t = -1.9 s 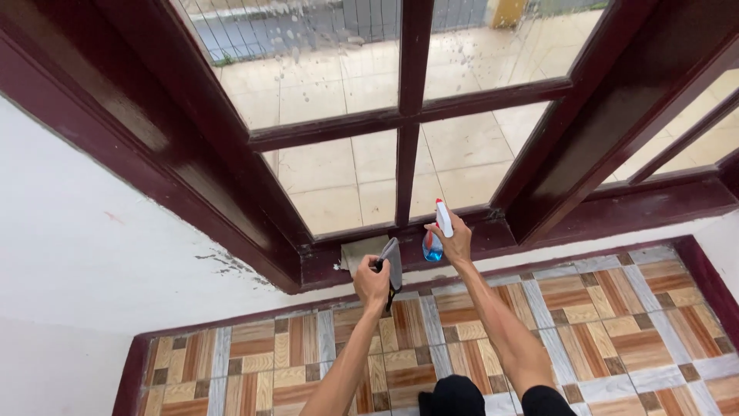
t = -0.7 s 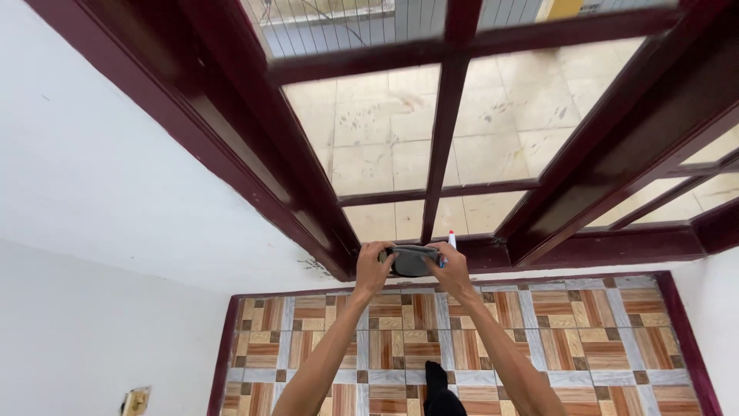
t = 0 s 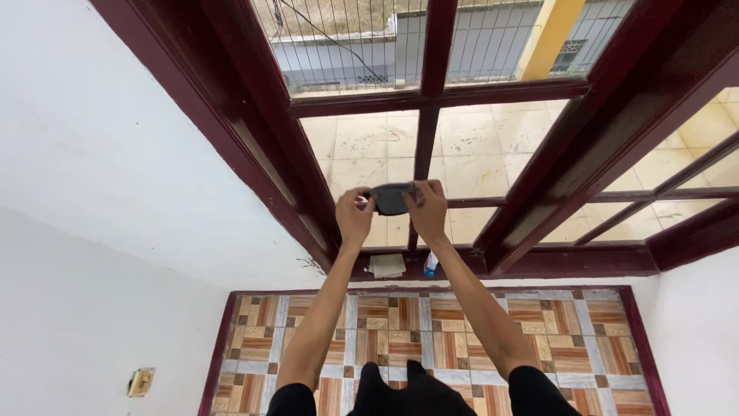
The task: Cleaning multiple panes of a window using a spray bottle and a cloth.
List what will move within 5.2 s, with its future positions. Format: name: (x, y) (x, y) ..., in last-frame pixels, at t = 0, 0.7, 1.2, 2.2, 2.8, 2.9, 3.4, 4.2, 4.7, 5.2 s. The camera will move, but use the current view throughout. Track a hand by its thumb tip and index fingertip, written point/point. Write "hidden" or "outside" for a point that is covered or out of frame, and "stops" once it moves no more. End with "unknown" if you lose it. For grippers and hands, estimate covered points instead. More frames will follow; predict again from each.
dark gray cleaning cloth: (391, 199) (377, 158) (381, 134) (384, 138) (355, 136) (343, 136) (350, 133) (394, 136) (359, 135) (333, 137)
left hand: (375, 198)/(370, 191) (362, 162)/(356, 157) (358, 147)/(352, 140) (324, 162)/(305, 137) (321, 166)/(305, 138) (319, 167)/(306, 138) (321, 168)/(303, 139) (326, 170)/(307, 138) (322, 169)/(306, 139) (314, 166)/(303, 141)
right hand: (405, 191)/(411, 185) (385, 153)/(396, 137) (370, 150)/(371, 129) (380, 158)/(387, 131) (346, 157)/(341, 133) (333, 158)/(327, 132) (337, 152)/(337, 126) (371, 151)/(396, 125) (343, 156)/(343, 130) (320, 155)/(314, 129)

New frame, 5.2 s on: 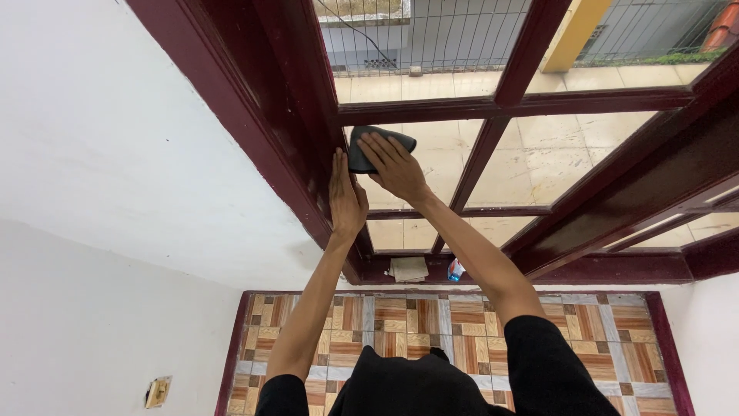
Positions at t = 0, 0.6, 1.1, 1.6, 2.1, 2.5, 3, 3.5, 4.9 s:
dark gray cleaning cloth: (378, 149) (450, 149) (450, 145) (370, 148) (418, 145) (458, 144) (449, 153) (452, 143) (429, 143)
left hand: (353, 181)/(344, 154) (359, 184)/(346, 153) (370, 183)/(355, 149) (354, 181)/(341, 153) (370, 175)/(355, 144) (367, 177)/(356, 145) (367, 177)/(357, 146) (366, 178)/(358, 147) (362, 180)/(346, 146)
right hand: (361, 168)/(357, 141) (429, 164)/(443, 137) (428, 163)/(440, 133) (352, 168)/(346, 141) (398, 160)/(403, 133) (438, 154)/(460, 128) (411, 169)/(457, 141) (432, 152)/(464, 123) (411, 153)/(404, 137)

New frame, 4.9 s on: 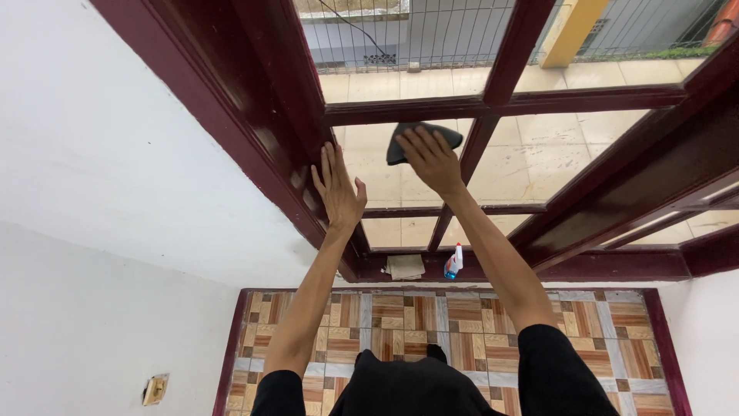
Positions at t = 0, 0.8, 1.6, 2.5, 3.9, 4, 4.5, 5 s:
dark gray cleaning cloth: (421, 142) (432, 156) (432, 166) (366, 151) (372, 160) (366, 162) (421, 176) (423, 168)
left hand: (355, 179)/(337, 145) (359, 179)/(340, 145) (357, 178)/(343, 145) (339, 178)/(337, 149) stops
right hand: (404, 152)/(396, 136) (404, 161)/(447, 144) (406, 177)/(439, 154) (351, 170)/(338, 148) (369, 170)/(348, 157) (363, 173)/(344, 160) (416, 186)/(400, 171) (419, 179)/(404, 163)

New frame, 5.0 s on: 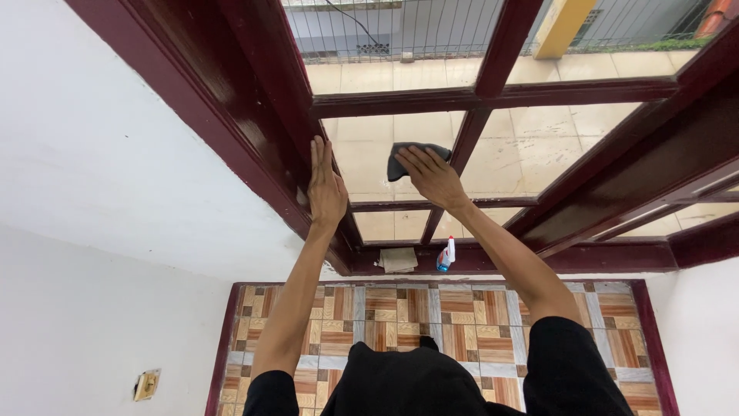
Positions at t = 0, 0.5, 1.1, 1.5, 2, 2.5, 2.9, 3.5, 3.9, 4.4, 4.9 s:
dark gray cleaning cloth: (416, 159) (359, 161) (418, 145) (427, 134) (430, 134) (431, 133) (428, 139) (429, 139) (420, 159) (426, 135) (422, 142)
left hand: (329, 171)/(328, 142) (330, 175)/(328, 142) (330, 173)/(328, 141) (336, 173)/(329, 140) (340, 174)/(332, 140) (338, 177)/(335, 139) (351, 165)/(334, 139) (346, 157)/(335, 142) (350, 159)/(334, 143) (345, 167)/(333, 149) (342, 164)/(329, 148)
right hand: (411, 170)/(396, 155) (355, 171)/(334, 158) (406, 158)/(412, 135) (408, 149)/(441, 122) (410, 154)/(443, 122) (408, 149)/(438, 120) (409, 155)/(433, 129) (413, 150)/(435, 124) (407, 164)/(426, 146) (412, 138)/(436, 121) (410, 147)/(432, 131)

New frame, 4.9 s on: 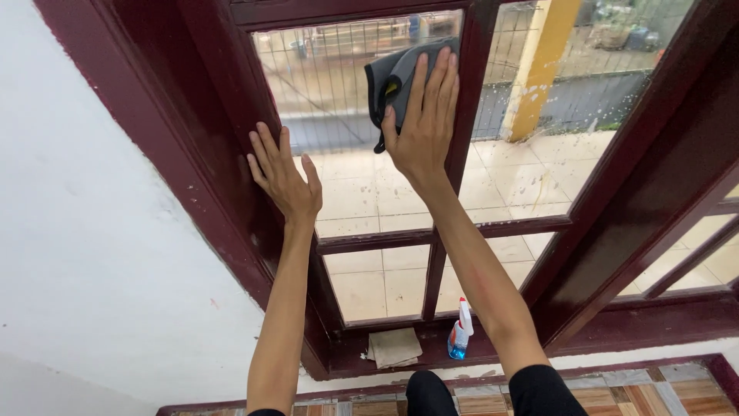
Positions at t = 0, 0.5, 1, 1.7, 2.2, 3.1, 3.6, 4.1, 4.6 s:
dark gray cleaning cloth: (411, 86) (409, 138) (414, 113) (408, 185) (407, 121) (407, 101) (359, 76) (397, 62) (404, 61)
left hand: (301, 153)/(282, 127) (305, 150)/(284, 123) (319, 160)/(298, 133) (317, 164)/(298, 138) (310, 162)/(288, 138) (306, 140)/(293, 112) (311, 145)/(294, 116) (310, 146)/(294, 115) (304, 146)/(287, 117)
right hand: (394, 100)/(424, 59) (391, 151)/(418, 116) (376, 123)/(434, 82) (382, 199)/(419, 169) (372, 134)/(425, 94) (367, 116)/(427, 69) (331, 105)/(367, 44) (353, 62)/(415, 24) (372, 76)/(421, 24)

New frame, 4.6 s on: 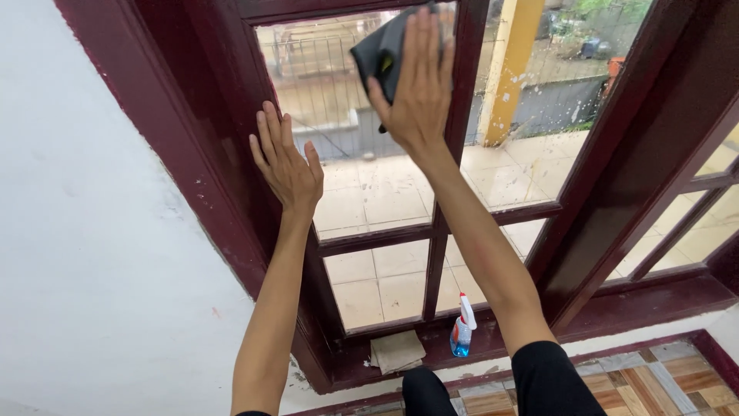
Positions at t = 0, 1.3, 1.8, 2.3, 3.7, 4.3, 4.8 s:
dark gray cleaning cloth: (398, 55) (318, 75) (417, 62) (316, 69) (408, 142) (330, 155) (405, 126)
left hand: (305, 142)/(287, 114) (308, 153)/(287, 119) (307, 143)/(288, 115) (297, 152)/(282, 124) (299, 177)/(292, 156) (307, 186)/(289, 159) (293, 178)/(288, 158)
right hand: (368, 71)/(413, 19) (285, 100)/(295, 48) (396, 67)/(434, 23) (278, 87)/(311, 35) (390, 151)/(419, 119) (306, 180)/(309, 141) (396, 132)/(419, 103)

